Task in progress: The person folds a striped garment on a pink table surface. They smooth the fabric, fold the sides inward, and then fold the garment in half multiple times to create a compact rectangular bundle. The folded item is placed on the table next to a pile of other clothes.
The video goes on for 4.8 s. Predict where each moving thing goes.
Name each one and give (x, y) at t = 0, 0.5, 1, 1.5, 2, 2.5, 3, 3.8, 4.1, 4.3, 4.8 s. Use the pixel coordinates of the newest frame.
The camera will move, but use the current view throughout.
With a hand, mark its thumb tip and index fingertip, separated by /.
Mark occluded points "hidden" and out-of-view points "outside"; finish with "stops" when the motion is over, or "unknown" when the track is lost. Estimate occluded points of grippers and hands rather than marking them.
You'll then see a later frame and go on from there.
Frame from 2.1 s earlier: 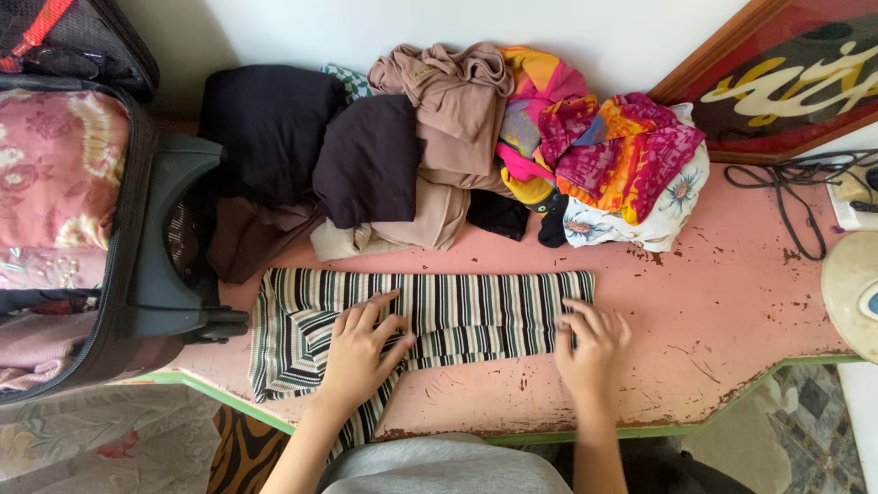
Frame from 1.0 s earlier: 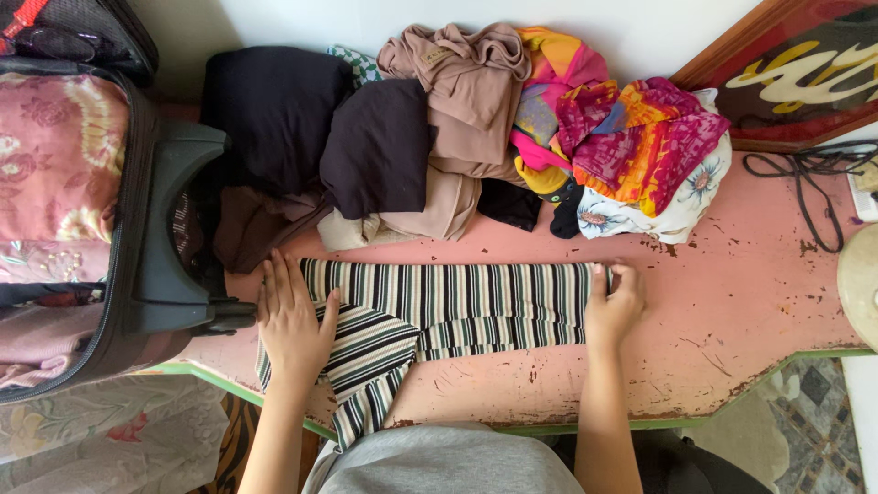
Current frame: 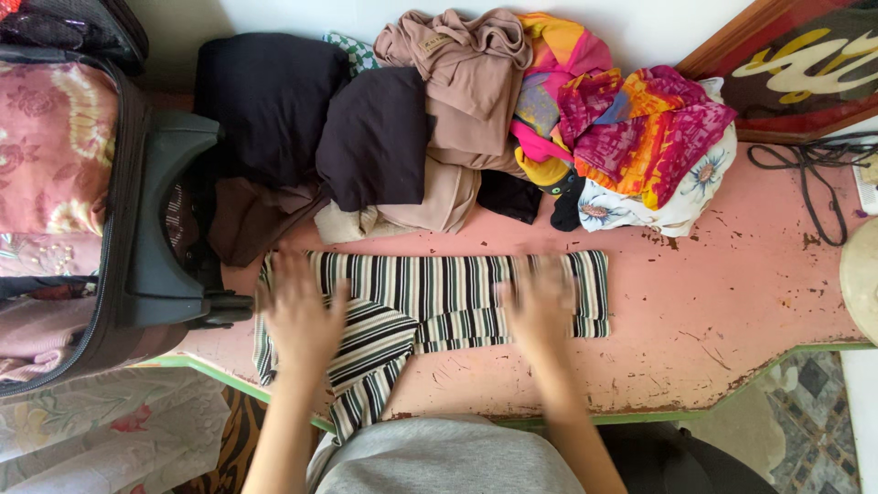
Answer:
left hand: (342, 277)/(295, 244) (297, 263)/(274, 258) (288, 250)/(278, 255) (436, 301)/(416, 255) (332, 276)/(283, 244) (425, 303)/(407, 256) (327, 276)/(278, 245) (345, 278)/(303, 244) (333, 278)/(294, 256) (430, 307)/(424, 266) (325, 278)/(285, 246)
right hand: (499, 284)/(524, 247) (589, 257)/(609, 258) (602, 255)/(617, 245) (437, 305)/(443, 285) (573, 275)/(593, 247) (425, 307)/(429, 265) (572, 273)/(593, 246) (527, 276)/(550, 243) (559, 268)/(589, 247) (452, 296)/(465, 257) (560, 271)/(586, 241)

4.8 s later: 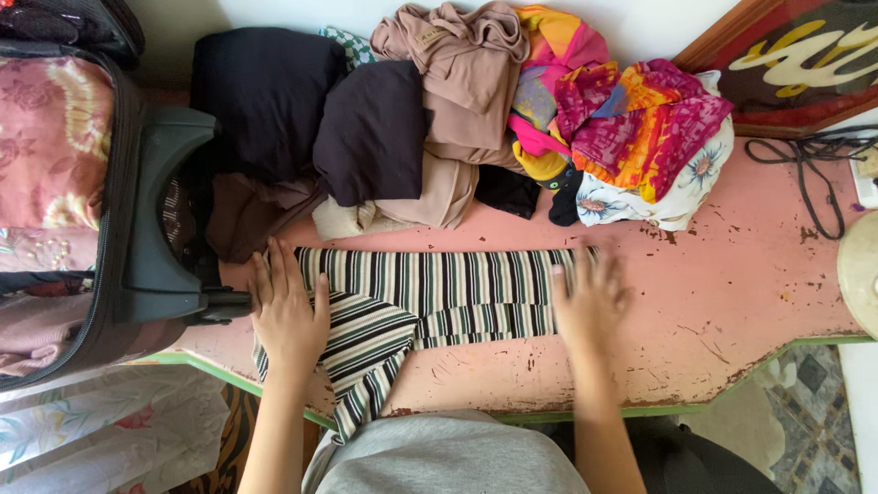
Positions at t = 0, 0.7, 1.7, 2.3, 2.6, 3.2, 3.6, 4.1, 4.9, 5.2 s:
left hand: (322, 274)/(282, 242) (427, 311)/(411, 260) (321, 271)/(281, 237) (325, 268)/(288, 237) (451, 299)/(444, 263) (322, 273)/(288, 240) (379, 284)/(367, 256) (314, 267)/(278, 235) (370, 282)/(334, 245) (309, 282)/(276, 249)
right hand: (557, 267)/(582, 237) (427, 300)/(433, 257) (363, 313)/(361, 265) (558, 266)/(579, 239) (487, 273)/(507, 247) (543, 265)/(565, 232) (479, 274)/(498, 244) (536, 262)/(553, 229) (449, 296)/(467, 249) (549, 269)/(573, 239)

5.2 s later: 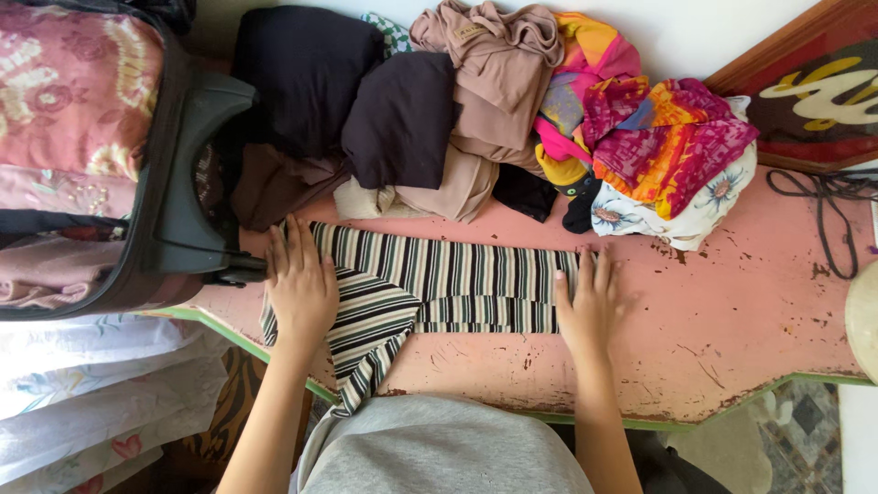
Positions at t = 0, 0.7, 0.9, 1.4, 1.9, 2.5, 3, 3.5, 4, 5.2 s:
black, white and green striped garment: (423, 290) (422, 291) (421, 291) (423, 290) (428, 292) (435, 286) (432, 288) (429, 286) (432, 285) (440, 324)
left hand: (325, 258)/(298, 223) (322, 257)/(289, 223) (322, 257)/(292, 223) (324, 256)/(295, 222) (323, 250)/(319, 228) (349, 239)/(333, 229) (393, 259)/(368, 230) (416, 286)/(384, 229) (369, 262)/(323, 225) (386, 312)/(362, 275)
right hand: (558, 274)/(585, 248) (343, 408)/(342, 387) (371, 360)/(377, 350) (355, 402)/(335, 366) (456, 295)/(458, 284) (489, 274)/(491, 283) (477, 269)/(499, 246) (463, 276)/(483, 239) (552, 259)/(581, 243) (429, 313)/(444, 278)

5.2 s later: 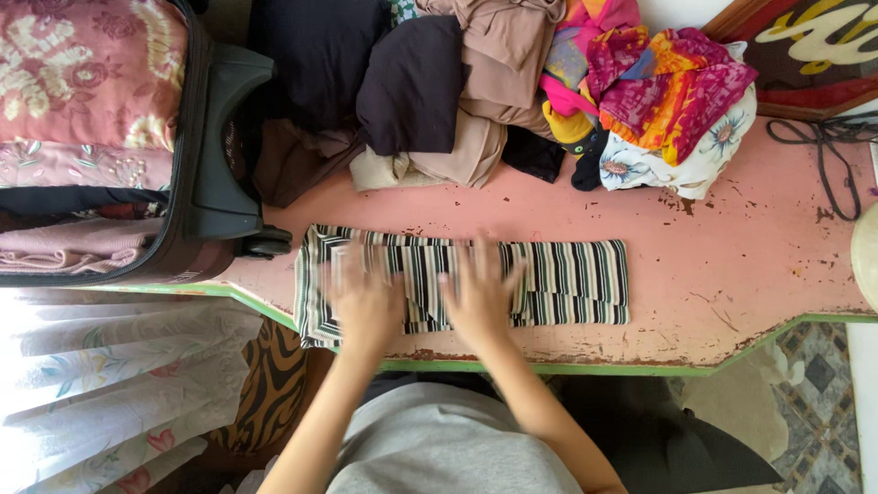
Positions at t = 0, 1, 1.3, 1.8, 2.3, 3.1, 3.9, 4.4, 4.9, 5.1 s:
black, white and green striped garment: (457, 284) (462, 274) (460, 266) stops
left hand: (403, 275)/(379, 240) (398, 265)/(360, 221) (413, 254)/(370, 213) (463, 267)/(451, 225) (465, 264)/(455, 223) (356, 224)/(325, 201) (477, 267)/(473, 225) (408, 243)/(382, 210) (357, 223)/(326, 191) (371, 224)/(333, 197)
right hand: (445, 275)/(457, 241) (590, 256)/(612, 228) (570, 247)/(598, 225) (523, 254)/(542, 218) (519, 240)/(543, 221) (475, 261)/(486, 219) (573, 231)/(602, 210) (464, 258)/(478, 217) (589, 247)/(613, 221) (600, 240)/(628, 225)

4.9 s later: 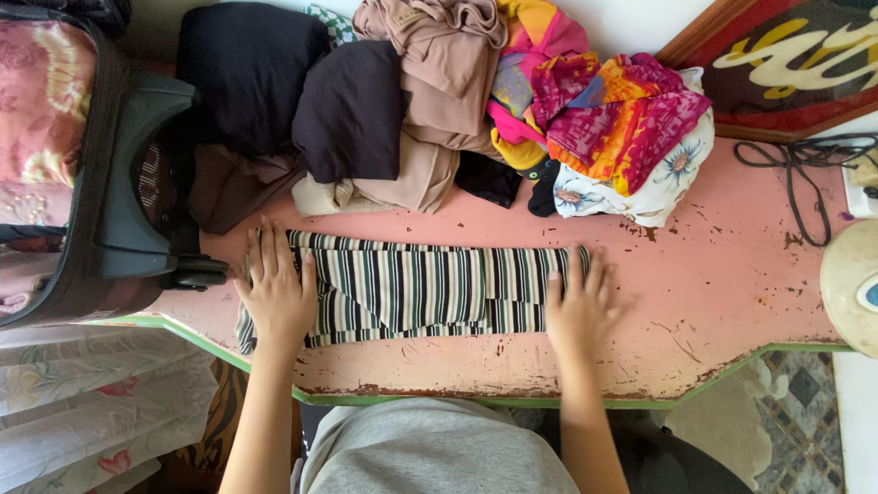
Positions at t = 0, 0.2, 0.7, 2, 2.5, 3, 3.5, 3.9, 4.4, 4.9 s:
black, white and green striped garment: (412, 290) (412, 290) (412, 290) (412, 290) (412, 290) (418, 292) (429, 292) (429, 293) (435, 294) (353, 294)
left hand: (307, 256)/(274, 223) (323, 255)/(283, 228) (430, 292)/(424, 249) (299, 250)/(273, 215) (394, 302)/(377, 258) (317, 352)/(296, 298) (274, 344)/(267, 339) (310, 331)/(305, 317) (447, 311)/(453, 273) (302, 283)/(351, 279)
right hand: (552, 275)/(577, 247) (564, 268)/(593, 251) (451, 287)/(469, 246) (452, 277)/(459, 240) (407, 302)/(415, 259) (518, 274)/(540, 240) (533, 274)/(552, 242) (573, 275)/(605, 273) (591, 272)/(612, 260) (339, 335)/(347, 277)

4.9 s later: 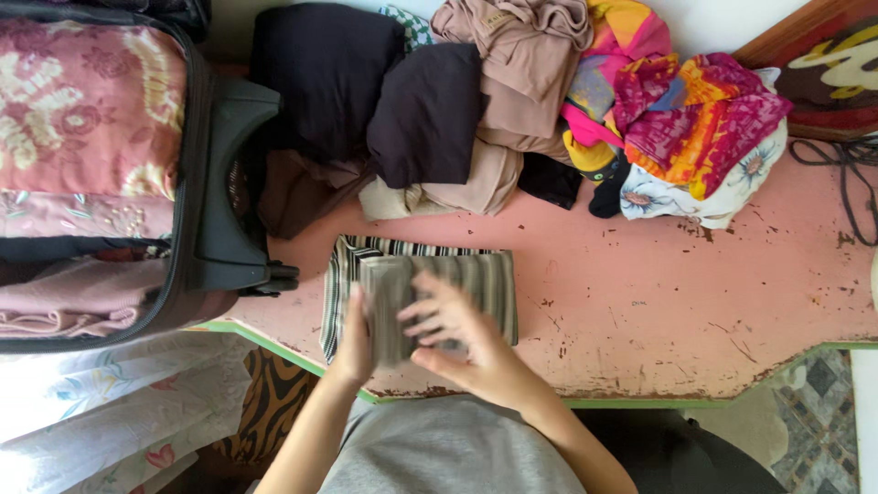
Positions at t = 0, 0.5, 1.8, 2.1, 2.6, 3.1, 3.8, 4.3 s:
black, white and green striped garment: (418, 301) (397, 299) (397, 305) (415, 320) (413, 321) (416, 316) stops
left hand: (365, 289)/(407, 283) (355, 298)/(326, 267) (416, 303)/(395, 258) (376, 301)/(336, 274) (372, 305)/(360, 303) (414, 320)/(412, 277) (446, 331)/(446, 289) (365, 322)/(335, 284)
right hand: (420, 345)/(423, 286) (456, 295)/(466, 254) (436, 303)/(445, 262) (483, 293)/(491, 253) (459, 282)/(467, 269) (427, 308)/(423, 271) (431, 309)/(433, 277) (496, 277)/(503, 248)

